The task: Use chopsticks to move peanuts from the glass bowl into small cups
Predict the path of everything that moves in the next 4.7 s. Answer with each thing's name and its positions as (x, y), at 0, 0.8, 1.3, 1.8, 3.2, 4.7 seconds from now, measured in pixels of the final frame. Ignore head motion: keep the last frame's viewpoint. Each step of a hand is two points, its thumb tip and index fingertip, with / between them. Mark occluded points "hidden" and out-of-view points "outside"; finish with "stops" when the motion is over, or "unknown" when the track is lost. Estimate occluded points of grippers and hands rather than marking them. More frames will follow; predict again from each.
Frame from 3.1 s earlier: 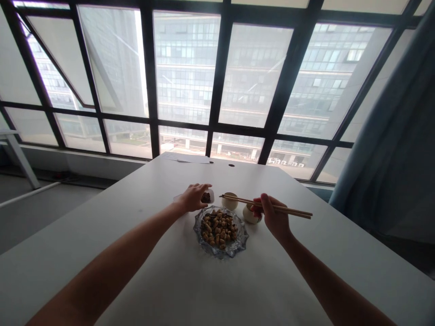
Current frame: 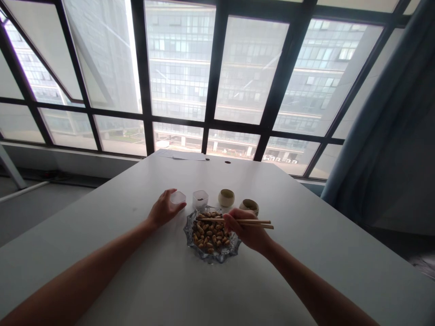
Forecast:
pair of wooden chopsticks: (237, 222) (234, 236) (234, 239) (246, 214) (210, 203) (252, 210)
right hand: (224, 215)/(228, 228) (220, 231)/(225, 239) (217, 234)/(221, 239) (236, 205)/(236, 216) (197, 203)/(200, 207) (239, 202)/(240, 216)

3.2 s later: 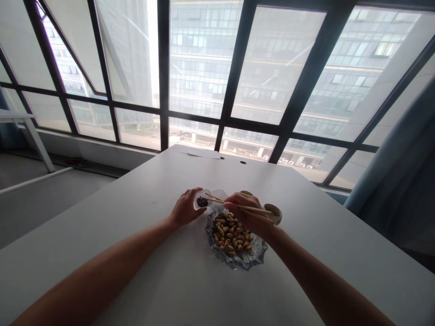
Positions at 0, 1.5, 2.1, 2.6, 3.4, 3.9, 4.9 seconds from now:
pair of wooden chopsticks: (239, 206) (288, 218) (275, 228) (281, 211) (285, 237) (289, 230) (290, 229)
right hand: (226, 204)/(226, 209) (273, 209)/(270, 223) (261, 220)/(259, 232) (282, 198)/(273, 210) (267, 224)/(264, 230) (274, 217)/(268, 226) (276, 215)/(268, 225)

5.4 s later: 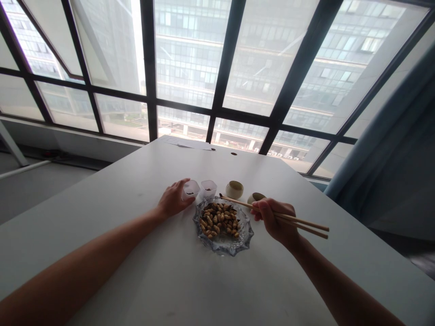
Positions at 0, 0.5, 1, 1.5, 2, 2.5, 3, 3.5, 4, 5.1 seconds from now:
pair of wooden chopsticks: (273, 215) (273, 215) (273, 214) (273, 215) (276, 212) (279, 204) (287, 198) (269, 190) (266, 206) (268, 207)
translucent hexagonal plastic cup: (208, 189) (208, 189) (208, 189) (208, 189) (208, 189) (208, 189) (214, 183) (216, 185) (213, 189) (213, 189)
small dark seed: (221, 196) (221, 196) (221, 196) (221, 196) (222, 194) (225, 191) (234, 180) hidden hidden hidden
left hand: (192, 197)/(190, 180) (193, 198)/(191, 180) (193, 198)/(189, 182) (192, 197)/(184, 182) (194, 197)/(187, 181) (211, 192)/(207, 175) (214, 193)/(220, 173) (218, 193)/(221, 174) (214, 185)/(211, 177) (195, 188)/(190, 181)
right hand: (259, 202)/(253, 212) (259, 203)/(253, 212) (258, 203)/(253, 213) (258, 203)/(253, 214) (261, 200)/(255, 210) (270, 191)/(260, 201) (285, 183)/(271, 192) (261, 180)/(254, 193) (251, 198)/(253, 214) (251, 200)/(253, 216)

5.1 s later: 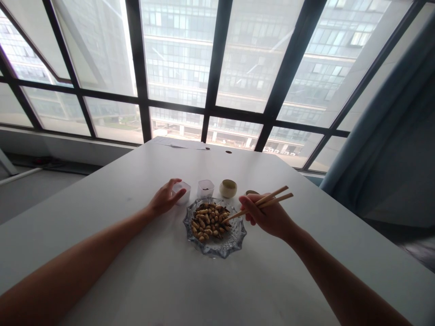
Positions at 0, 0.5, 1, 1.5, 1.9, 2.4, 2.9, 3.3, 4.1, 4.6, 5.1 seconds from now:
pair of wooden chopsticks: (257, 206) (254, 208) (255, 210) (253, 218) (257, 210) (260, 201) (264, 195) (267, 191) (278, 207) (258, 202) (240, 197)
left hand: (185, 189)/(181, 182) (186, 189)/(182, 182) (186, 189)/(182, 182) (186, 189)/(182, 182) (186, 189)/(182, 182) (186, 189)/(182, 182) (186, 190)/(182, 182) (188, 197)/(182, 182) (185, 197)/(187, 181) (187, 199)/(188, 182) (188, 201)/(188, 183)
right hand: (239, 199)/(243, 215) (236, 202)/(243, 220) (234, 204)/(246, 222) (231, 216)/(249, 230) (236, 203)/(247, 220) (243, 188)/(249, 207) (262, 175)/(260, 194) (269, 172)/(261, 190) (255, 198)/(258, 212) unknown

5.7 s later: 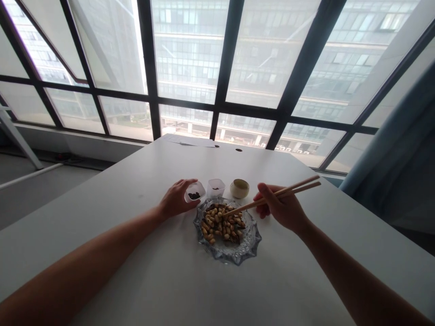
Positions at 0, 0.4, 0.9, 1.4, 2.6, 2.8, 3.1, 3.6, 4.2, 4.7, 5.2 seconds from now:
pair of wooden chopsticks: (271, 198) (271, 198) (272, 198) (271, 211) (286, 185) (290, 185) (298, 188) (325, 177) (322, 183) (306, 185) (302, 194)
round cream ceramic cup: (239, 188) (239, 188) (239, 188) (239, 188) (239, 188) (239, 188) (239, 188) (242, 187) (247, 193) (250, 194) (244, 195)
small pale seed: hidden hidden hidden hidden (228, 192) (229, 190) (233, 190) (267, 178) hidden hidden hidden
left hand: (197, 199)/(198, 181) (197, 200)/(197, 181) (197, 200)/(198, 181) (197, 200)/(198, 182) (197, 200)/(197, 182) (197, 198)/(195, 179) (197, 196)/(189, 176) (249, 196)/(241, 174) (245, 204)/(251, 186) (249, 206)/(252, 189) (246, 194)/(242, 178)
right hand: (258, 185)/(256, 203) (256, 187)/(256, 204) (256, 185)/(257, 204) (244, 206)/(258, 224) (280, 169)/(274, 184) (279, 171)/(273, 187) (280, 173)/(274, 190) (306, 164)/(298, 183) (303, 172)/(298, 190) (287, 178)/(288, 193) (281, 184)/(283, 202)

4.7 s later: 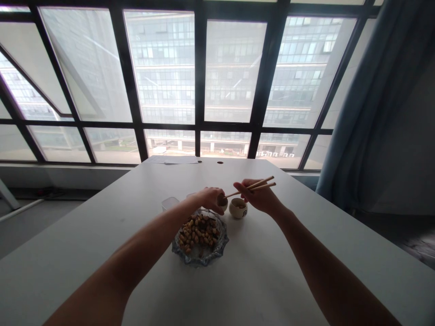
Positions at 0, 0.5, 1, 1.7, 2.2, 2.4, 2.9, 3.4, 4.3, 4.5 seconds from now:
pair of wooden chopsticks: (249, 188) (243, 196) (228, 210) (242, 203) (249, 231) (249, 231) (247, 238) (246, 243) (231, 271) (230, 270)
left hand: (222, 213)/(225, 198) (217, 203)/(215, 189) (168, 195)/(168, 195) (175, 208)/(172, 197) (177, 210)/(172, 197) stops
right hand: (233, 186)/(241, 196) (226, 191)/(235, 205) (209, 214)/(225, 221) (236, 192)/(236, 203) (247, 217)/(242, 228) (249, 218)/(243, 229) (244, 225)/(237, 234) (240, 230)/(234, 239) (221, 296)/(219, 280) (220, 295)/(219, 279)

